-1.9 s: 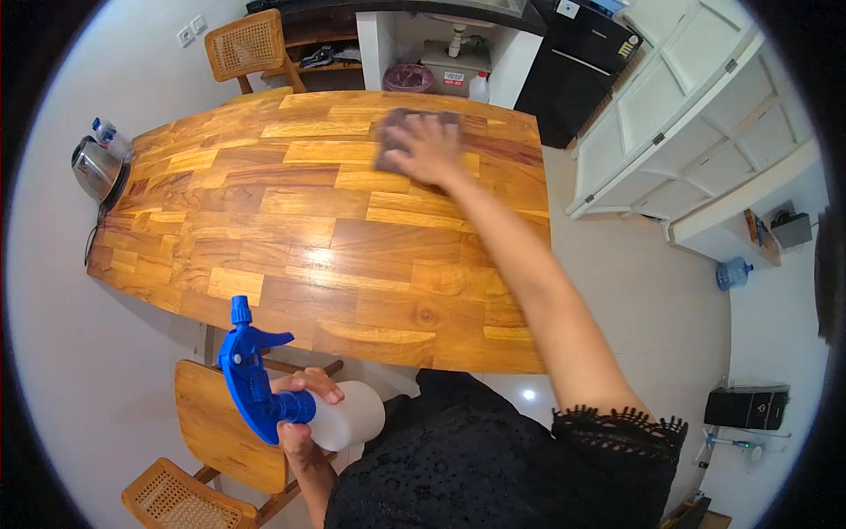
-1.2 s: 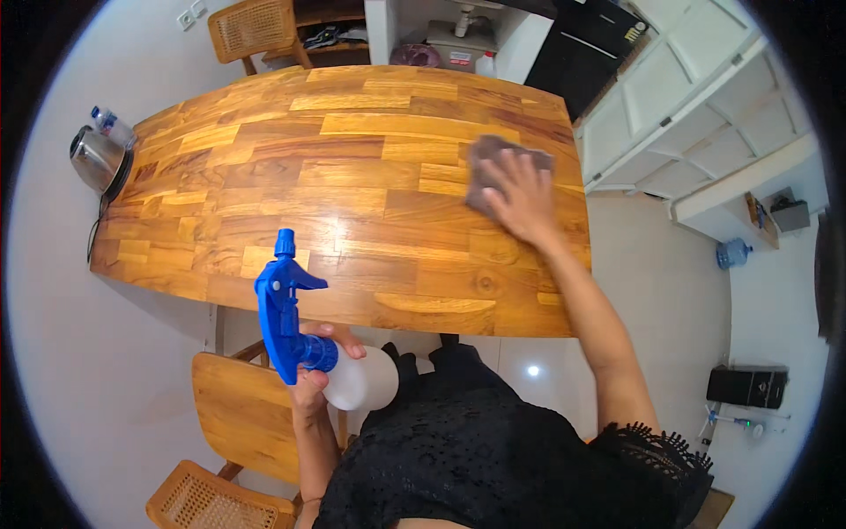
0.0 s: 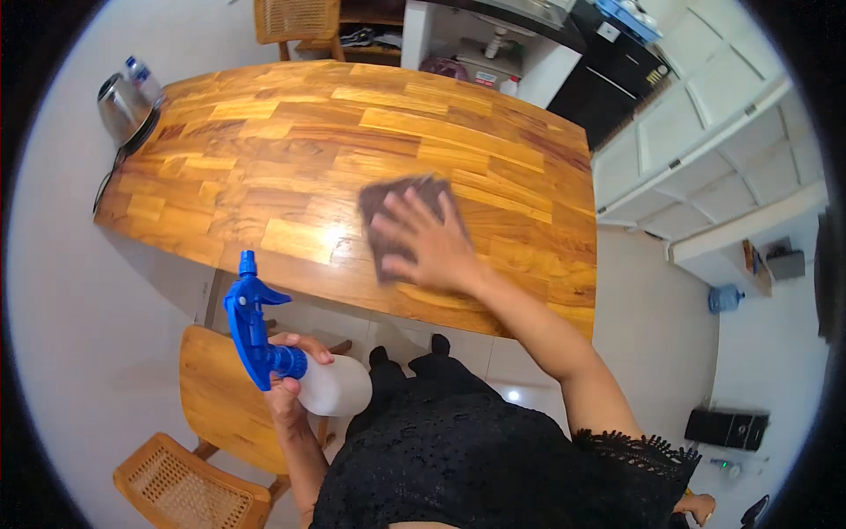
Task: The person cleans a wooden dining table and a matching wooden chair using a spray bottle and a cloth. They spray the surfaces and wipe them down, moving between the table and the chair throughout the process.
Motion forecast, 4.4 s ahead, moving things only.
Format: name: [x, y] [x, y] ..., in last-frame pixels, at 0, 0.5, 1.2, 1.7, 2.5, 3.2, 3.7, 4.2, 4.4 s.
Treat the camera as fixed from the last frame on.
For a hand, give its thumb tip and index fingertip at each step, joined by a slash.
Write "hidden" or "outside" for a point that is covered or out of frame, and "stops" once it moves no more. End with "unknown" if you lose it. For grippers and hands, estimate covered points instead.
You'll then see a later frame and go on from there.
white spray bottle with blue trigger: [304, 368] [284, 398] [319, 355] [251, 389] outside outside outside outside outside
gray-brown cleaning cloth: [407, 225] [369, 212] [469, 218] [363, 167] [310, 200] [289, 366] [533, 148] [267, 311] [264, 335]
left hand: [291, 387]/[292, 331] [279, 423]/[262, 365] [321, 375]/[319, 320] [261, 397]/[244, 360] outside outside outside [158, 526]/[161, 516] outside
right hand: [389, 266]/[382, 219] [359, 242]/[348, 207] [463, 242]/[456, 209] [355, 192]/[349, 163] [311, 216]/[296, 197] [277, 356]/[288, 353] [548, 120]/[526, 109] [254, 296]/[263, 301] [244, 324]/[262, 332]

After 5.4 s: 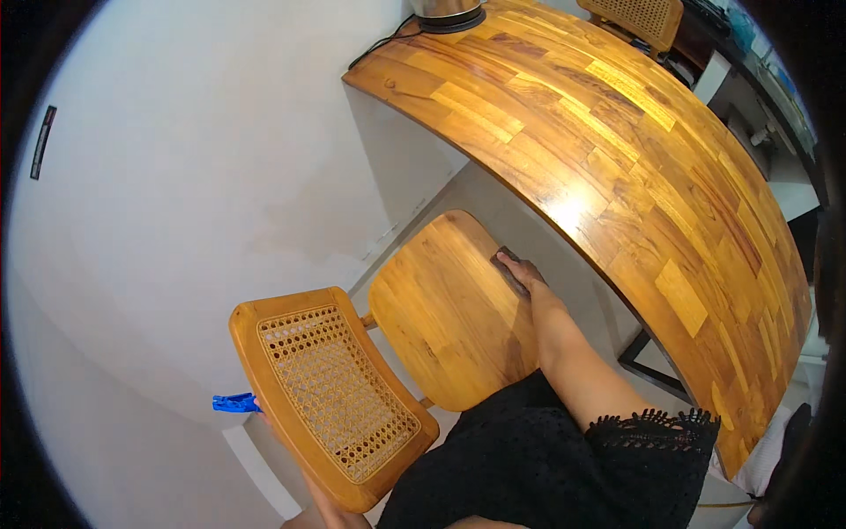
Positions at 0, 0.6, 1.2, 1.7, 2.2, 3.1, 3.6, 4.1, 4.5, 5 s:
white spray bottle with blue trigger: [238, 403] [239, 435] [225, 434] [220, 432] [227, 421] [220, 400] [259, 458] [311, 480] [277, 463] [255, 451]
gray-brown cleaning cloth: [510, 267] [528, 287] [504, 255] [415, 314] [397, 322] [514, 314] [383, 440] [267, 385] [254, 280] [281, 312]
left hand: [304, 469]/[310, 462] [240, 436]/[241, 421] [225, 430]/[223, 422] [221, 424]/[213, 424] [228, 417]/[221, 411] [241, 399]/[232, 391] [250, 452]/[249, 444] [306, 472]/[307, 465] [284, 459]/[277, 450] [274, 443]/[267, 438]
right hand: [497, 254]/[515, 266] [520, 268]/[534, 274] [495, 265]/[492, 259] [427, 344]/[409, 325] [404, 352]/[389, 337] [508, 342]/[504, 319] [405, 464]/[382, 436] [279, 411]/[268, 392] [248, 268]/[257, 270] [284, 331]/[276, 303]

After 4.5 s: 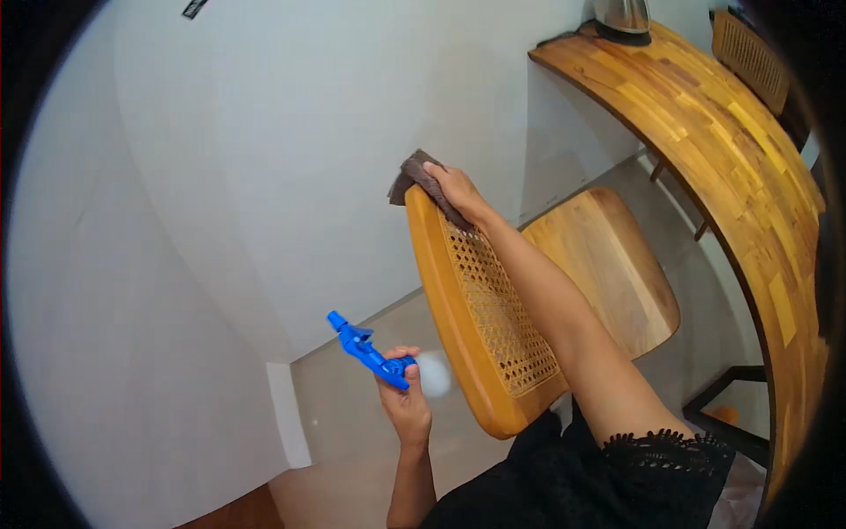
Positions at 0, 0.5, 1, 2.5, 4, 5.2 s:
white spray bottle with blue trigger: [397, 366] [384, 341] [389, 336] [406, 277] [375, 335] [397, 329]
gray-brown cleaning cloth: [423, 183] [447, 219] [466, 295] [542, 353] [546, 224] [590, 199]
left hand: [411, 362]/[402, 352] [412, 337]/[400, 332] [423, 326]/[405, 326] [437, 288]/[416, 281] [408, 325]/[400, 332] [431, 318]/[412, 323]
right hand: [428, 166]/[426, 177] [446, 236]/[441, 210] [469, 326]/[456, 306] [552, 368]/[558, 343] [539, 254]/[534, 238] [575, 228]/[572, 207]

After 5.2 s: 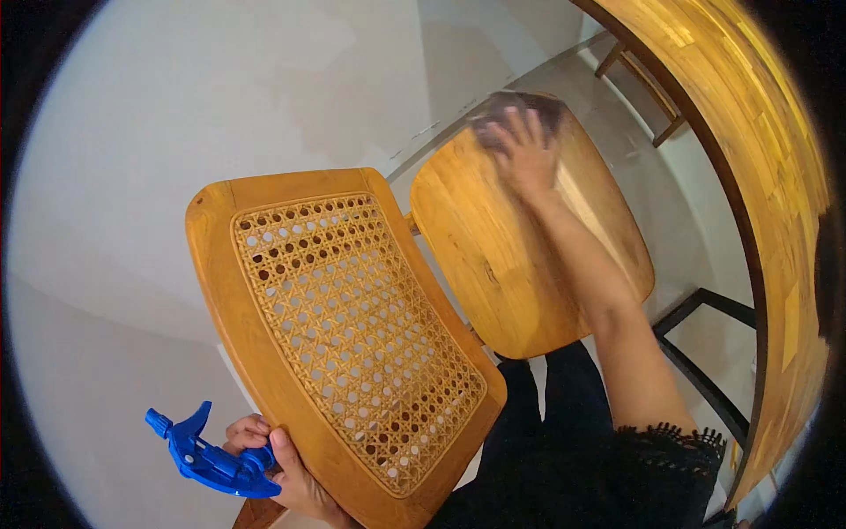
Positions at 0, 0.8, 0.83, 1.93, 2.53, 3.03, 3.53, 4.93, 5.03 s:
white spray bottle with blue trigger: [238, 463] [208, 409] [211, 414] [380, 516] [312, 438] [314, 476] [316, 445] [268, 401] [272, 397]
gray-brown cleaning cloth: [516, 122] [503, 295] [500, 298] [532, 298] [308, 375] [323, 151] [215, 239] [463, 310] [492, 355]
left hand: [276, 424]/[257, 439] [243, 396]/[253, 396] [242, 398]/[252, 397] [364, 512]/[364, 508] [342, 436]/[333, 440] [353, 469]/[344, 473] [338, 434]/[339, 434] [308, 393]/[258, 356] [311, 388]/[265, 348]
right hand: [498, 163]/[490, 135] [507, 323]/[499, 300] [500, 333]/[490, 311] [524, 333]/[518, 312] [339, 433]/[298, 407] [304, 137]/[319, 146] [242, 318]/[213, 281] [472, 349]/[465, 303] [494, 394]/[490, 349]

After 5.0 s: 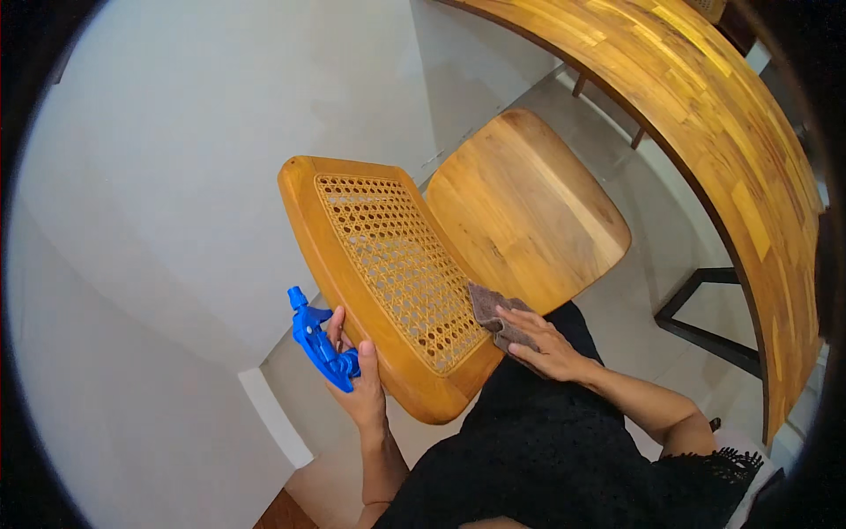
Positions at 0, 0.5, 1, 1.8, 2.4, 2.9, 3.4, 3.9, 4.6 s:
white spray bottle with blue trigger: [333, 352] [333, 378] [351, 401] [350, 390] [362, 394] [359, 387] [364, 389] [367, 391] [349, 375]
gray-brown cleaning cloth: [502, 317] [325, 332] [278, 169] [362, 281] [549, 231] [547, 231] [554, 162] [540, 242] [535, 208]
left hand: [366, 338]/[327, 314] [346, 366]/[331, 346] [372, 387]/[336, 359] [365, 381]/[328, 343] [362, 381]/[337, 349] [361, 374]/[336, 346] [355, 377]/[335, 347] [356, 378]/[340, 353] [355, 361]/[338, 330]
right hand: [510, 349]/[501, 314] [360, 373]/[329, 347] [277, 202]/[277, 177] [390, 337]/[352, 298] [546, 249]/[544, 227] [539, 219]/[550, 200] [550, 139]/[536, 130] [542, 294]/[535, 286] [531, 243]/[526, 213]

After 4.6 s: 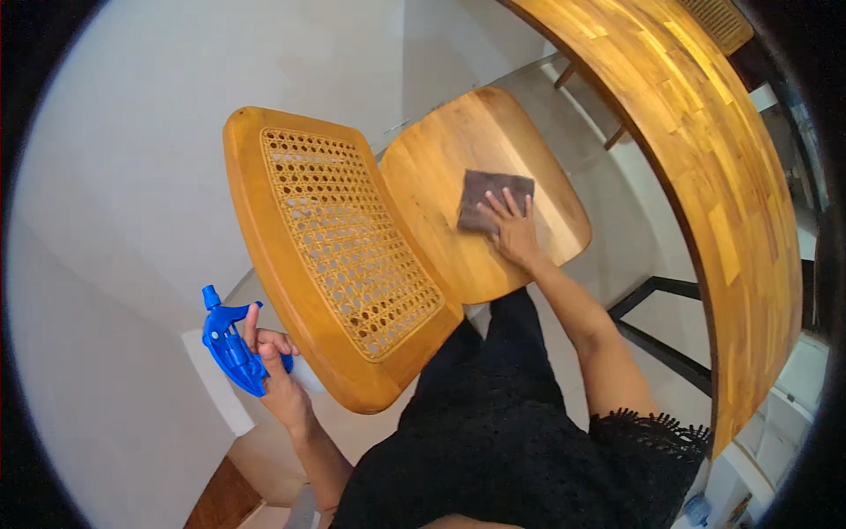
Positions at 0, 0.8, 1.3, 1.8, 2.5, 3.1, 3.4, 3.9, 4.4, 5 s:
white spray bottle with blue trigger: [256, 357] [262, 347] [267, 327] [257, 333] [266, 372] [277, 362] [280, 356] [268, 345] [270, 330] [275, 320]
gray-brown cleaning cloth: [494, 201] [305, 103] [275, 115] [347, 350] [259, 241] [226, 120] [333, 124] [392, 192] [362, 324] [388, 291]
left hand: [261, 343]/[253, 306] [295, 327]/[271, 304] [292, 311]/[269, 285] [278, 322]/[258, 291] [260, 348]/[241, 324] [307, 343]/[273, 314] [315, 339]/[280, 310] [296, 329]/[269, 298] [292, 318]/[278, 283] [301, 318]/[282, 283]
right hand: [485, 236]/[484, 205] [293, 126]/[310, 100] [258, 151]/[276, 109] [392, 403]/[346, 381] [289, 291]/[254, 272] [225, 135]/[227, 118] [323, 119]/[337, 126] [383, 191]/[389, 192] [381, 373]/[374, 315] [394, 334]/[388, 286]

